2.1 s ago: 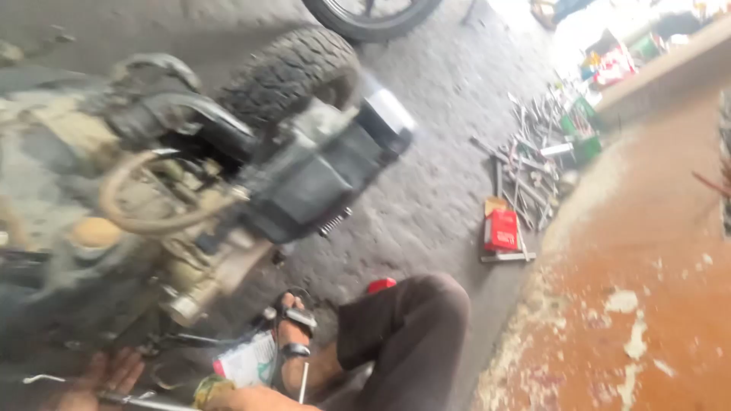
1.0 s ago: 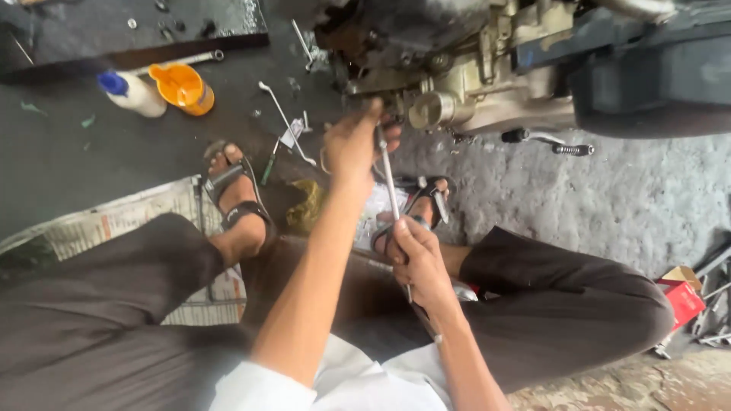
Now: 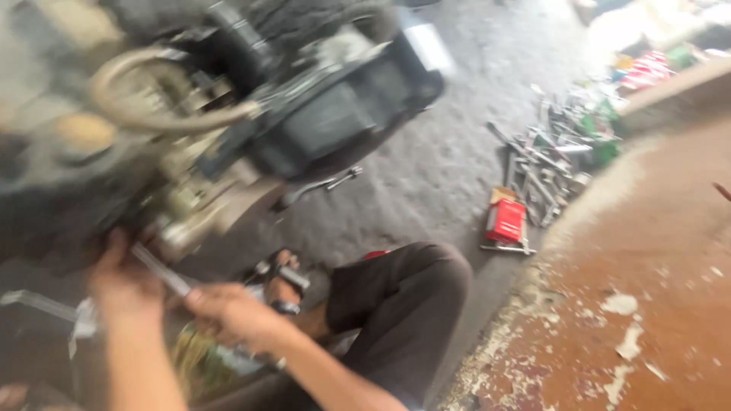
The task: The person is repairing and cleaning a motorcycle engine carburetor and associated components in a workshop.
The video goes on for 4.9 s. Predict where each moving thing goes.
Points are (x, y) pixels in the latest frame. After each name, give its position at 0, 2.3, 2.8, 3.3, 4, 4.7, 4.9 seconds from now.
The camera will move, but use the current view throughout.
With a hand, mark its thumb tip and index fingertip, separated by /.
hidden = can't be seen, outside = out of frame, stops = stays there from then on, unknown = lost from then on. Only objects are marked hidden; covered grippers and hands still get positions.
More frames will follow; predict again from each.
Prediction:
steel T-handle socket wrench: (183, 289) hidden hidden hidden (216, 299) stops

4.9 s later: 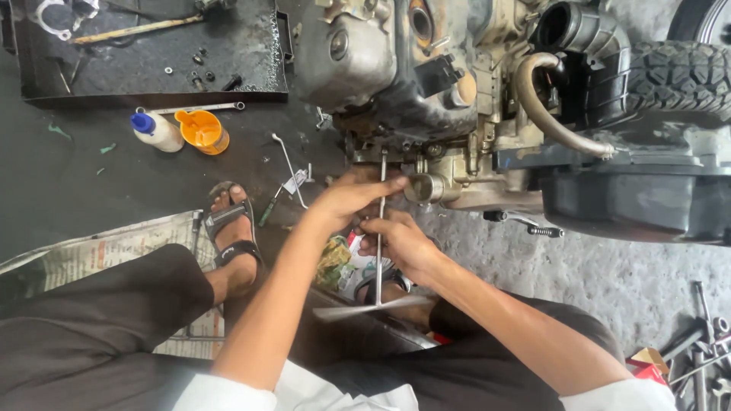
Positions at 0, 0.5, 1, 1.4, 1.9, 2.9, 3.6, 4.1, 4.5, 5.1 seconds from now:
steel T-handle socket wrench: (380, 228) (381, 229) (385, 221) (393, 230) (385, 226) (383, 237) (362, 225) (371, 220) (358, 213) (349, 214)
left hand: (399, 184)/(390, 187) (392, 182)/(394, 183) (391, 180)/(384, 181) (385, 178)/(384, 178) (388, 257)/(407, 258) (367, 287)/(375, 279) (301, 263)/(336, 230) (313, 268)/(348, 244) (346, 310)/(354, 264) (344, 283)/(352, 263)
right hand: (369, 223)/(362, 223) (367, 223)/(359, 219) (371, 219)/(362, 212) (376, 216)/(368, 207) (374, 201)/(370, 201) (399, 270)/(407, 287) (355, 265)/(369, 274) (371, 221)/(367, 224) (356, 219)/(347, 226) (348, 212)/(339, 214)

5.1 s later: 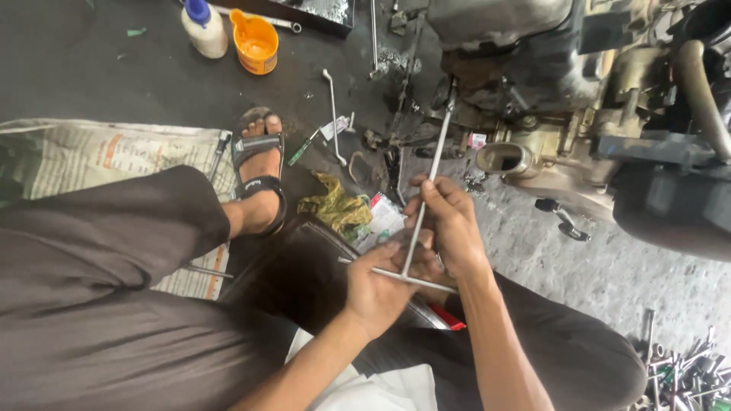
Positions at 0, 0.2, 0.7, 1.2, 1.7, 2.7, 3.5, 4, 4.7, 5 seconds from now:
steel T-handle socket wrench: (431, 183) (430, 186) (428, 190) (452, 209) (439, 202) (414, 192) (437, 212) (419, 200) (420, 193) (417, 198)
left hand: (410, 254)/(419, 235) (415, 256)/(430, 237) (423, 283)/(408, 198) (454, 232)/(448, 233) (454, 258)/(431, 257) (429, 240)/(406, 261) (449, 215)/(440, 180) (431, 188)/(430, 160) (427, 176)/(434, 164) (433, 180)/(435, 174)
right hand: (432, 181)/(414, 180) (432, 181)/(411, 182) (444, 292)/(452, 242) (439, 273)/(445, 241) (440, 262)/(419, 249) (415, 258)/(395, 255) (417, 277)/(399, 271) (402, 259)/(386, 256) (396, 246)/(381, 235) (434, 280)/(411, 265)

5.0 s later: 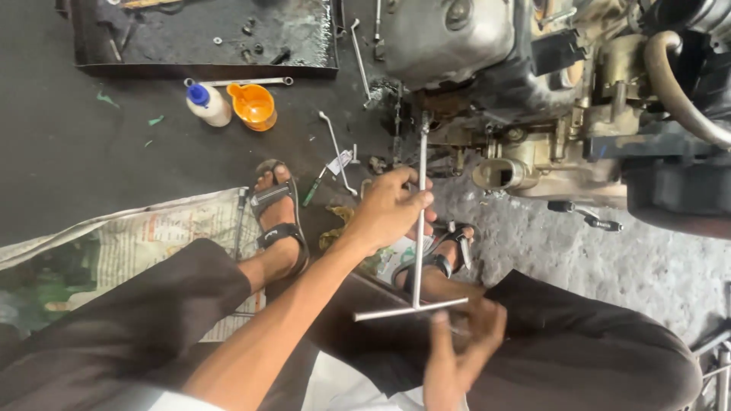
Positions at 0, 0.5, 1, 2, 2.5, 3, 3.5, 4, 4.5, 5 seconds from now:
steel T-handle socket wrench: (420, 215) (431, 215) (439, 212) (410, 204) (424, 225) (427, 228) (421, 221) (423, 224) (438, 236) (451, 234)
yellow-green cloth rag: (336, 228) (336, 228) (336, 228) (336, 228) (336, 228) (336, 228) (336, 228) (336, 228) (336, 228) (350, 238)
left hand: (432, 195)/(434, 187) (442, 191)/(439, 184) (386, 273)/(392, 217) (407, 348)/(419, 350) (409, 290)/(434, 294) (412, 308)/(427, 301) (413, 281)/(427, 280) (370, 318)/(394, 319) (442, 311)/(441, 293) (368, 242)/(365, 236)
right hand: (451, 294)/(428, 281) (419, 295)/(436, 264) (401, 300)/(438, 268) (355, 345)/(361, 314) (420, 253)/(419, 217) (415, 270)/(415, 238) (414, 262)/(424, 224) (361, 360)/(372, 331) (437, 247)/(439, 218) (453, 234)/(451, 225)

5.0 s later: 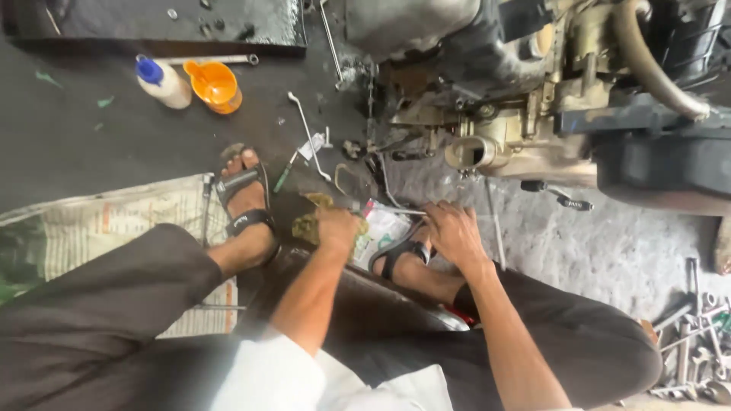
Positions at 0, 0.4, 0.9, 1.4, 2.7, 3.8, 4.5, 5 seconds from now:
steel T-handle socket wrench: (425, 213) (417, 200) stops
yellow-green cloth rag: (324, 223) (293, 210) (279, 207) (365, 228) (475, 101) (475, 101) (297, 203) (345, 215)
left hand: (344, 227)/(340, 221) (274, 192)/(276, 181) (260, 173)/(266, 165) (363, 197)/(375, 194) outside outside outside outside
right hand: (428, 214)/(426, 205) (369, 207)/(371, 190) (350, 205)/(352, 197) (427, 241)/(418, 235) outside (589, 4)/outside (301, 243)/(300, 198) unknown

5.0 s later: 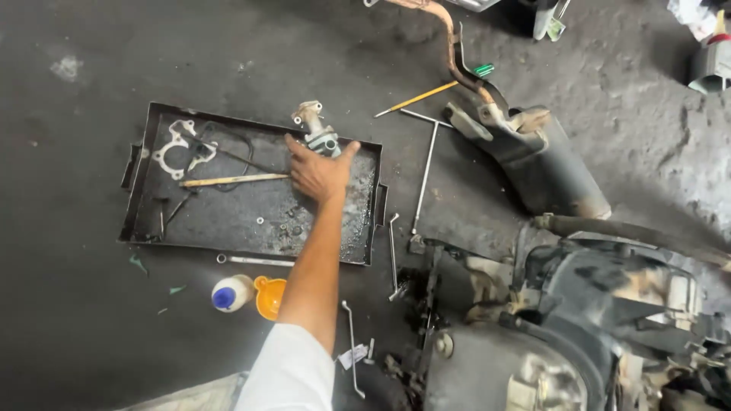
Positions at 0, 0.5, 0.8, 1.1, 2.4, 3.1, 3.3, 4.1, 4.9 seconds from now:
metal carburetor with intake pipe: (319, 137) (283, 182) outside outside outside outside outside outside outside
left hand: (358, 144)/(283, 137) (293, 198)/(286, 162) outside outside outside outside outside outside outside

